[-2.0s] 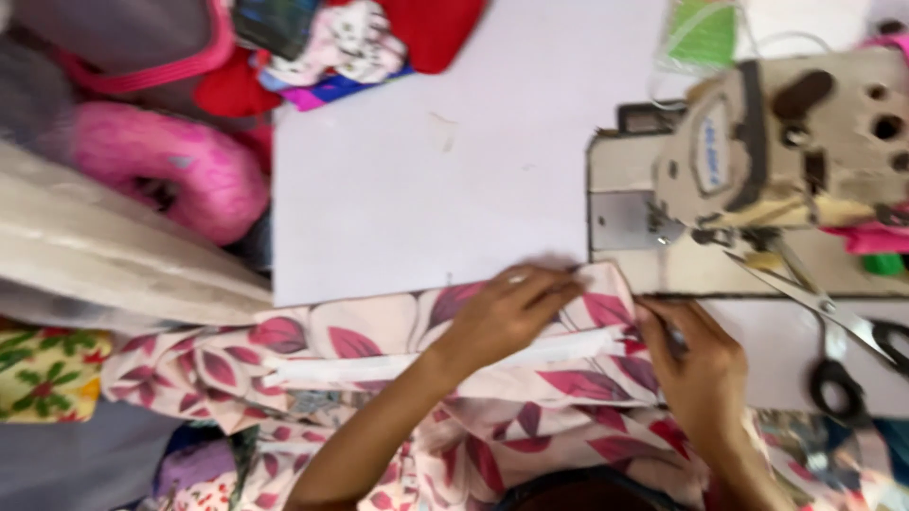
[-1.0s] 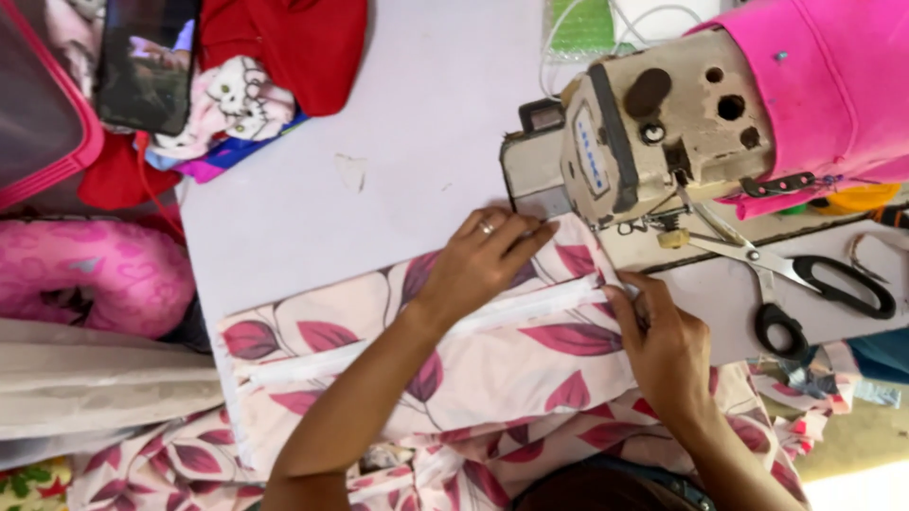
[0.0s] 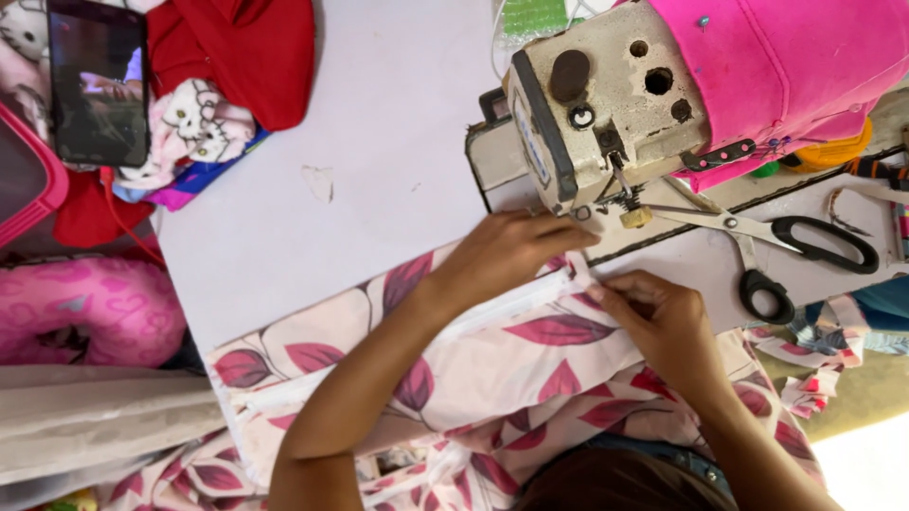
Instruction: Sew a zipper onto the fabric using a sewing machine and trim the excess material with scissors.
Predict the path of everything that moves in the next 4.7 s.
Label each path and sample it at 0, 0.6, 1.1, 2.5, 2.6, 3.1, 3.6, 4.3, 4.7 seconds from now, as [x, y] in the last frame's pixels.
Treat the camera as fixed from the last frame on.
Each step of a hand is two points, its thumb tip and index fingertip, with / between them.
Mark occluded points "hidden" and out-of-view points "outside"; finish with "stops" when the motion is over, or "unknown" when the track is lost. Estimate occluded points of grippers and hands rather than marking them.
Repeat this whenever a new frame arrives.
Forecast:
pink leaf-print fabric with white zipper: [433, 362] [439, 356] [457, 359] [438, 378] [438, 376] [434, 374] [437, 379] [446, 374] [433, 379]
left hand: [571, 246]/[587, 243] [587, 255]/[589, 255] [580, 242]/[589, 246] [588, 258]/[582, 253] [587, 257]/[582, 251] [567, 241]/[570, 252] [554, 234]/[565, 234] [547, 228]/[546, 226] [534, 217]/[548, 222]
right hand: [586, 291]/[588, 290] [606, 338]/[621, 325] [689, 366]/[668, 342] [605, 291]/[608, 284] [606, 291]/[607, 285] [590, 290]/[582, 273] [588, 301]/[577, 279] [597, 296]/[579, 276] [592, 293]/[568, 277]

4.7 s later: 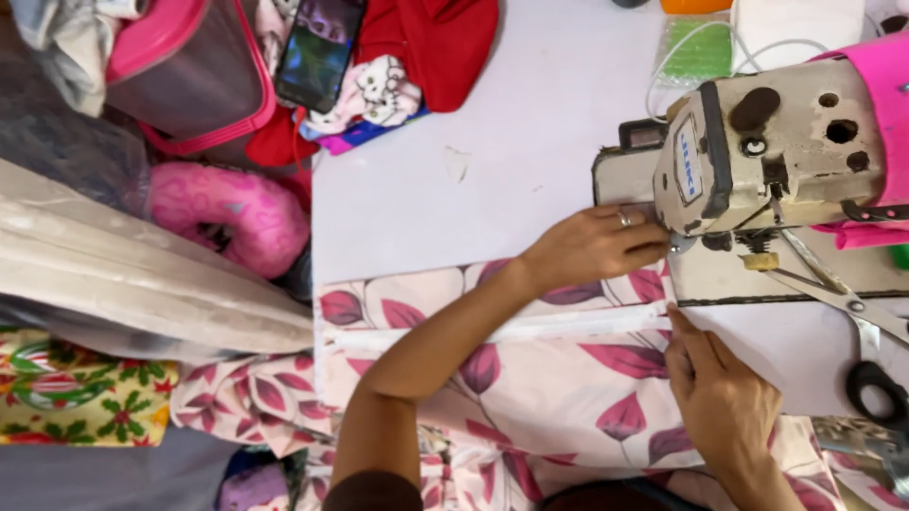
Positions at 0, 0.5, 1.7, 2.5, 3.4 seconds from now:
pink leaf-print fabric with white zipper: [504, 361] [505, 358] [525, 347] [518, 344] [516, 364]
left hand: [650, 241]/[663, 249] [666, 254]/[660, 255] [663, 250]/[671, 242] [661, 247]/[661, 246] [668, 273]/[681, 266]
right hand: [688, 329]/[668, 306] [682, 324]/[684, 319] [699, 314]/[687, 304] [692, 313]/[686, 300] [680, 308]/[677, 300]

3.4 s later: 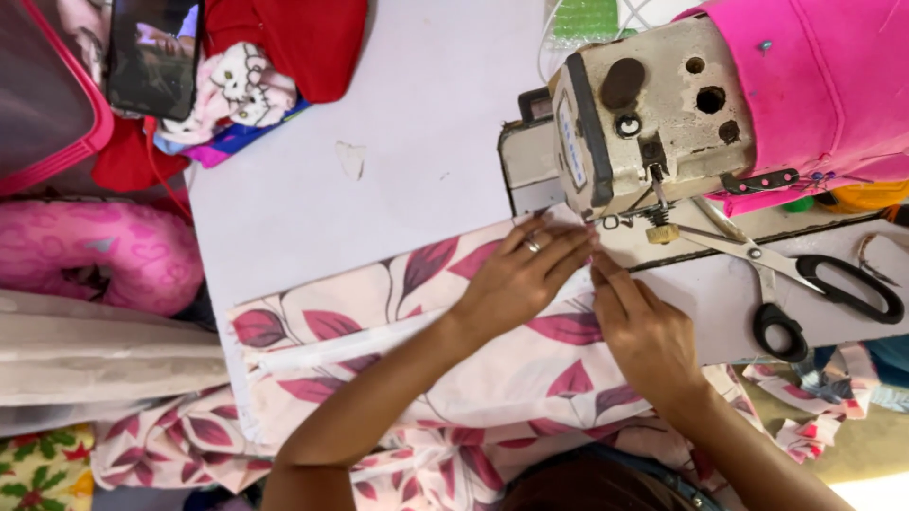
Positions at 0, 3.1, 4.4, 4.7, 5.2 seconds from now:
pink leaf-print fabric with white zipper: [454, 372] [406, 335] [437, 335] stops
left hand: [585, 257]/[596, 246] [571, 256]/[577, 250] [579, 248]/[588, 248] stops
right hand: [603, 285]/[599, 277] outside [609, 226]/[646, 229] [596, 220]/[633, 226] [603, 237]/[639, 228]

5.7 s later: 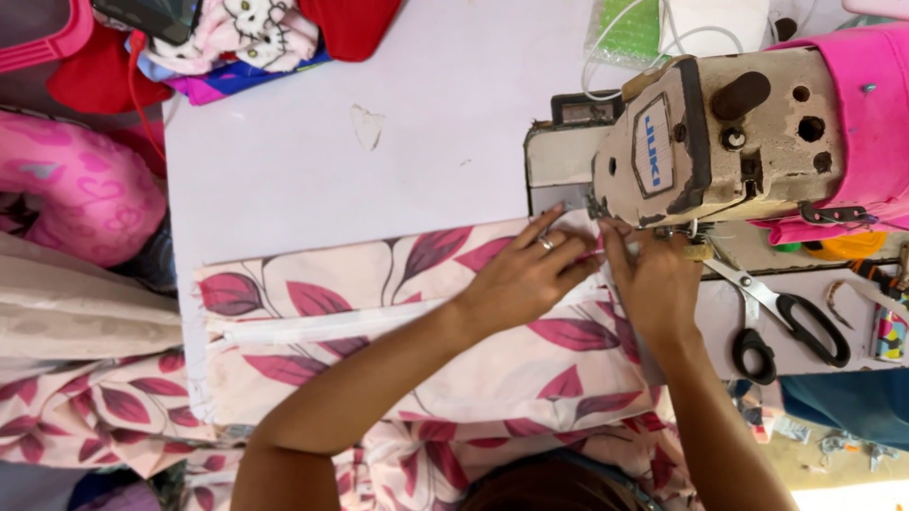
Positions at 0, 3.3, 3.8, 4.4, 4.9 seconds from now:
pink leaf-print fabric with white zipper: [423, 332] [416, 336] [416, 342] [408, 350] [401, 362]
left hand: [590, 262]/[598, 263] [576, 277]/[592, 268] [584, 273]/[589, 270] [623, 292]/[582, 246] [550, 328]/[562, 315]
right hand: [601, 236]/[627, 246] [834, 306]/[829, 288] [598, 300]/[602, 282] [611, 298]/[607, 288] [584, 299]/[568, 271]

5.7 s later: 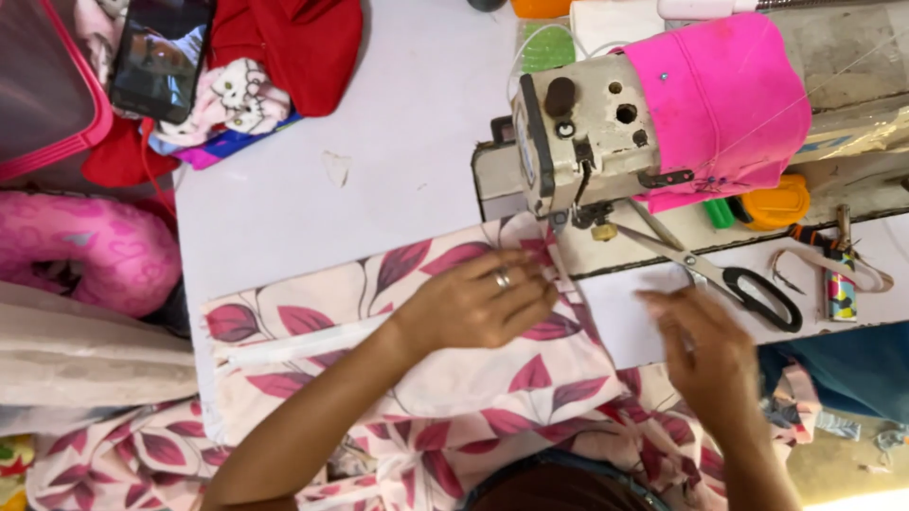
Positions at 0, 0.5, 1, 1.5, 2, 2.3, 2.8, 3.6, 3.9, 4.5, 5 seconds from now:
pink leaf-print fabric with white zipper: [405, 341] [418, 350] [416, 341] [415, 336] [401, 336] [400, 336] [398, 336] [380, 337] stops
black-handled scissors: [703, 270] [711, 293] [676, 371] [555, 333] [615, 347] [567, 349] [571, 330] [672, 245] [665, 243] [664, 242] [669, 233]
left hand: [549, 287]/[549, 293] [509, 242]/[512, 249] [503, 236]/[513, 242] [505, 236]/[510, 247] [517, 243]/[525, 247] [528, 252]/[527, 257] [529, 254]/[530, 261] [503, 209]/[507, 215] [503, 209]/[508, 215] [508, 211]/[513, 214] [502, 206]/[508, 218]
right hand: [658, 312]/[643, 295] [741, 368]/[748, 297] [691, 471]/[655, 404] [615, 357]/[540, 363] [621, 390]/[591, 370] [596, 388]/[549, 378] [573, 351]/[561, 357] [684, 286]/[707, 245] [679, 283]/[695, 245] [672, 284]/[685, 248] [583, 245]/[579, 232]

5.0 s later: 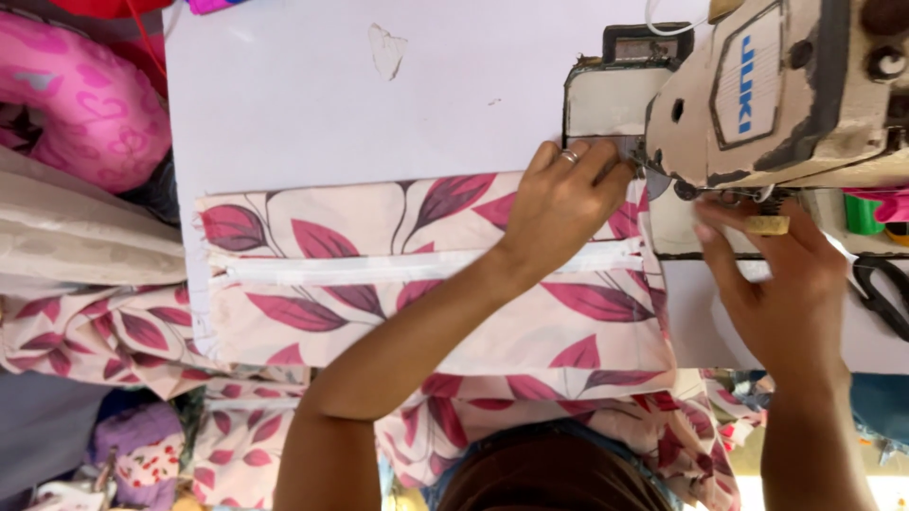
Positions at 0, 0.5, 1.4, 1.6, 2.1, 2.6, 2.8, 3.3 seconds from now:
left hand: [611, 159]/[616, 176] [622, 161]/[623, 181] [633, 175]/[625, 187] [632, 178]/[623, 188] [635, 174]/[627, 183] [632, 176]/[629, 181] [632, 175]/[628, 180] [630, 168]/[626, 179]
right hand: [704, 230]/[702, 212] [687, 195]/[661, 169] [670, 183]/[659, 169] [666, 182]/[663, 171] [667, 182]/[665, 173] [672, 182]/[669, 175] stops

